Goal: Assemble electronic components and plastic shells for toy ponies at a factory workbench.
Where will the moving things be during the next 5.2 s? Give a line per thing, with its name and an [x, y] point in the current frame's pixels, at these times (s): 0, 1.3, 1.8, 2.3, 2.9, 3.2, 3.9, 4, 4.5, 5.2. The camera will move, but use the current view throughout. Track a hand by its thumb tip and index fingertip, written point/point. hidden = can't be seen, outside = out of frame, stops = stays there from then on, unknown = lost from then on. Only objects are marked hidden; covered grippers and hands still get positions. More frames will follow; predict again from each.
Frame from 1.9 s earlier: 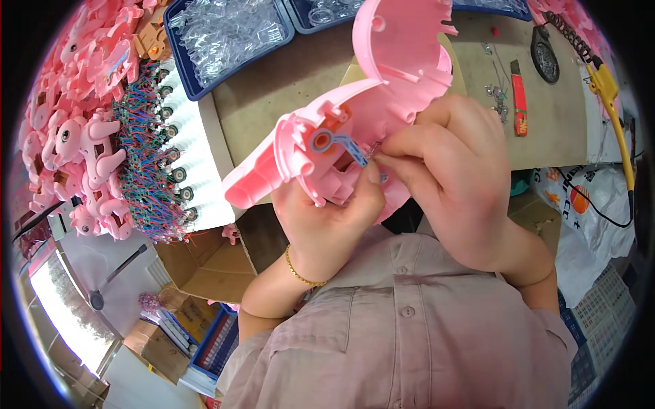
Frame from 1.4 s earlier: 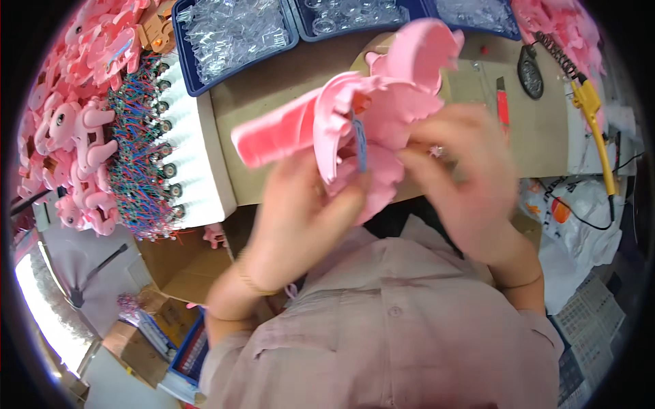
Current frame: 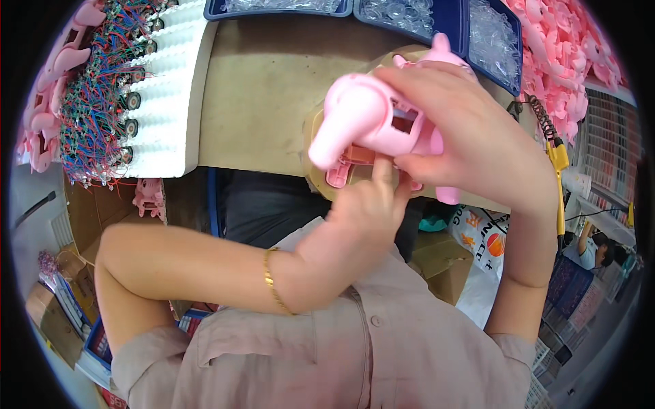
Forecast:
pink toy pony body: [399, 118] [409, 111] [422, 121] [422, 116] [420, 120] [440, 145] [474, 188] [476, 167] [489, 196] [446, 140]
left hand: [369, 198]/[390, 167] [385, 147]/[398, 79] [389, 163]/[423, 117] [398, 169]/[417, 116] [406, 164]/[398, 117] [405, 194]/[402, 130] [405, 200]/[438, 136] [404, 202]/[424, 143] [436, 276]/[475, 103] [422, 249]/[440, 82]
right hand: [416, 151]/[385, 77] [419, 167]/[388, 107] [415, 189]/[402, 205] [423, 40]/[427, 49] [434, 91]/[441, 66] [439, 174]/[470, 88] [599, 190]/[537, 159] [599, 182]/[530, 129] [583, 242]/[543, 122] [618, 322]/[561, 54]

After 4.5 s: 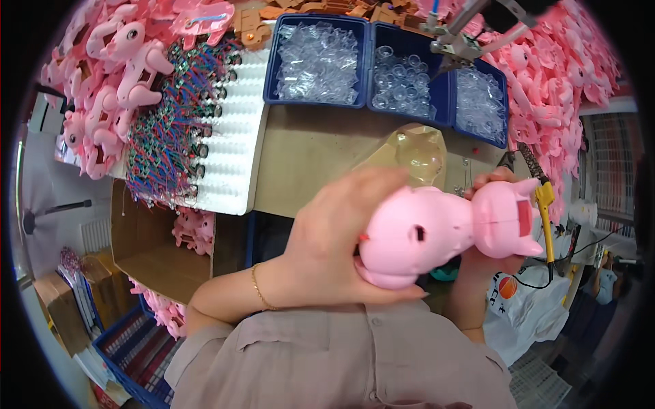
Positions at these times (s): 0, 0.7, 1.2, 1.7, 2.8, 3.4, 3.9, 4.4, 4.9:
pink toy pony body: [445, 230] [415, 197] [395, 249] [391, 287] [221, 285] [181, 225] hidden hidden hidden
left hand: [410, 283]/[412, 178] [404, 269]/[410, 162] [382, 277]/[388, 238] [392, 329]/[399, 299] [192, 306]/[210, 266] [198, 227]/[192, 228] [192, 269]/[196, 268] [336, 0]/outside outside
right hand: [538, 255]/[506, 169] [498, 274]/[481, 126] [425, 291]/[410, 235] [410, 322]/[383, 297] [419, 233]/[400, 218] [416, 233]/[407, 232] [508, 55]/[509, 63] [447, 6]/outside [530, 76]/[538, 73]

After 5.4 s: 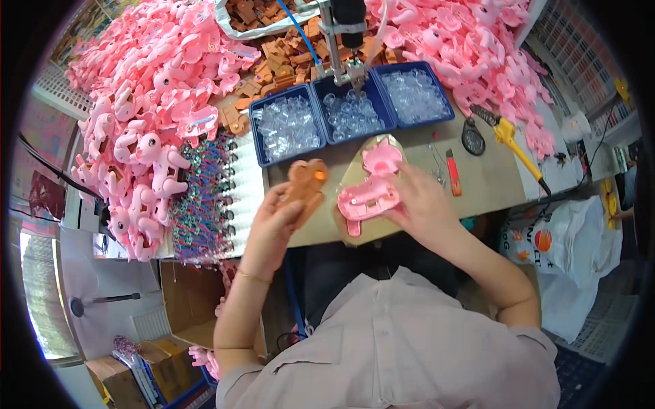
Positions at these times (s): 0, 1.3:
pink pony half shell: [370, 192] [374, 157]
orange plastic gearbox: [304, 190] [376, 185]
left hand: [296, 197]/[295, 180] [363, 194]/[373, 183]
right hand: [390, 209]/[394, 179] [391, 207]/[391, 151]

